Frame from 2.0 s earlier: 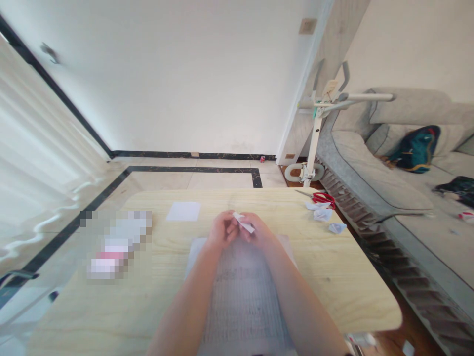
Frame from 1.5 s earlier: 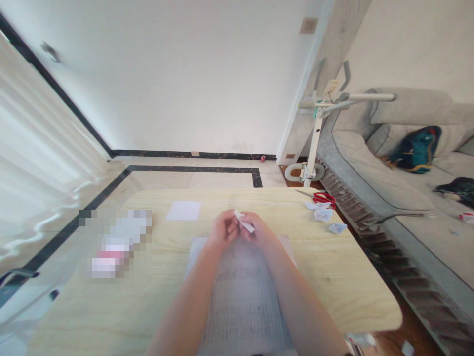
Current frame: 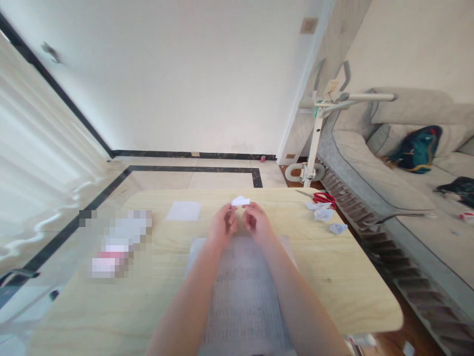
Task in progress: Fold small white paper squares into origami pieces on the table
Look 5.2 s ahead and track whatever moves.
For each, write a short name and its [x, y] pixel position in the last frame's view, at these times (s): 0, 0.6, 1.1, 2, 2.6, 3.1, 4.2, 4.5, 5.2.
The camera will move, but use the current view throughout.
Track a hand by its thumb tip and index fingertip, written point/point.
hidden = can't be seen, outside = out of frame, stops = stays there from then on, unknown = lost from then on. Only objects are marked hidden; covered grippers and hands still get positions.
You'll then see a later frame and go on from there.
small white folded origami paper: [241, 202] [248, 205] [246, 205] [246, 206] [247, 206] [248, 207] [245, 209] [244, 210] [248, 206]
left hand: [231, 205]/[234, 211] [239, 209]/[239, 220] [247, 212]/[246, 208] [243, 215]/[244, 209] [242, 215]/[244, 208] [241, 215]/[243, 211] [234, 213]/[239, 204] [235, 215]/[241, 207] [242, 218]/[244, 205]
right hand: [248, 207]/[245, 208] [249, 207]/[246, 198] [246, 209]/[243, 199] [245, 211]/[242, 199] [246, 211]/[248, 211] [246, 212]/[245, 216] [243, 212]/[243, 214] [243, 213]/[242, 215] [248, 209]/[252, 206]

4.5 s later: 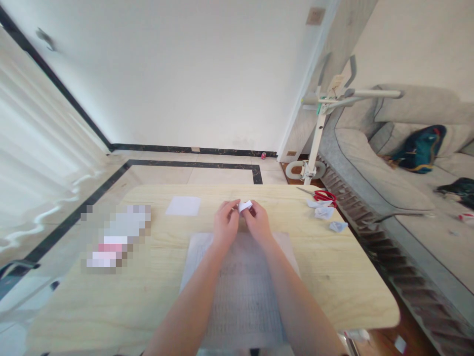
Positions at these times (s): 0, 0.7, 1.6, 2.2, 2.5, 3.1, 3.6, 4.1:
small white folded origami paper: [245, 206] [249, 203] [246, 205] [247, 205] [252, 202] [254, 202] [247, 206] [244, 205]
right hand: [244, 209]/[243, 211] [249, 205]/[253, 202] [248, 205]/[251, 204] [248, 206]/[252, 202] [252, 206]/[255, 202] [254, 205]/[257, 202] [248, 209]/[250, 205] [247, 209]/[245, 204]

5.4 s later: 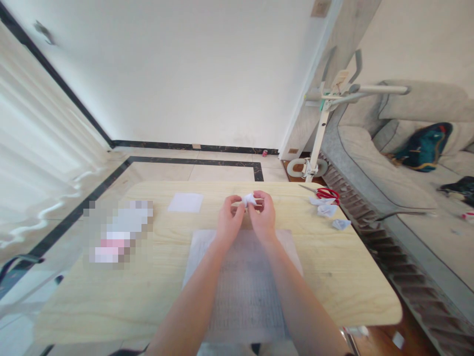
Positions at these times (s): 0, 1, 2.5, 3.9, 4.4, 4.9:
left hand: [243, 204]/[241, 200] [242, 206]/[243, 206] [242, 201]/[241, 205] [250, 206]/[253, 204] [245, 202]/[248, 205] [245, 206]/[248, 206]

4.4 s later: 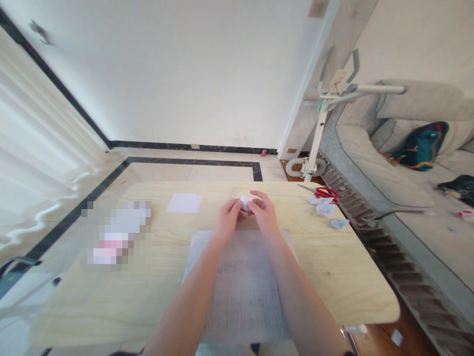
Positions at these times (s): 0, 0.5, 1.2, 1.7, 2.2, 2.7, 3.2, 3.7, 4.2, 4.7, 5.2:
left hand: [243, 202]/[247, 205] [243, 206]/[247, 206] [241, 208]/[245, 206] [240, 210]/[245, 207] [248, 206]/[247, 204] [241, 202]/[241, 205] [240, 201]/[243, 208] [239, 201]/[241, 206] [237, 203]/[236, 213] [240, 205]/[240, 215] [239, 207]/[238, 217]
right hand: [250, 203]/[251, 194] [247, 205]/[249, 193] [246, 208]/[247, 193] [246, 208]/[248, 193] [249, 205]/[246, 196] [247, 205]/[245, 197] [244, 205]/[245, 208] [242, 209]/[242, 216] [241, 210]/[242, 219] [242, 207]/[245, 220] [243, 207]/[247, 220]

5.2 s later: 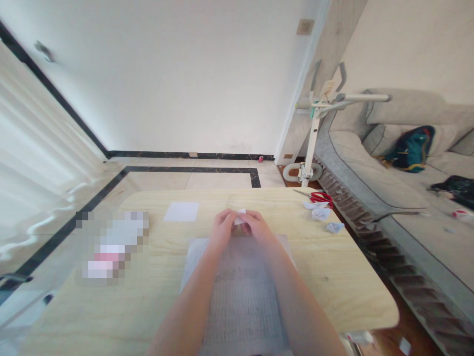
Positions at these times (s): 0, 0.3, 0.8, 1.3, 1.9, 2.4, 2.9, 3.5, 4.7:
left hand: [236, 214]/[234, 224] [237, 215]/[236, 227] [241, 217]/[238, 227] [242, 212]/[244, 224] [239, 213]/[240, 221] [238, 214]/[239, 223] [242, 214]/[242, 226] [240, 212]/[239, 223] [237, 209]/[237, 212]
right hand: [240, 214]/[244, 226] [240, 216]/[244, 225] [244, 211]/[246, 220] [244, 210]/[247, 221] [244, 209]/[246, 221] [243, 210]/[245, 220] [243, 212]/[247, 220] [244, 210]/[247, 219] [245, 211]/[246, 208]

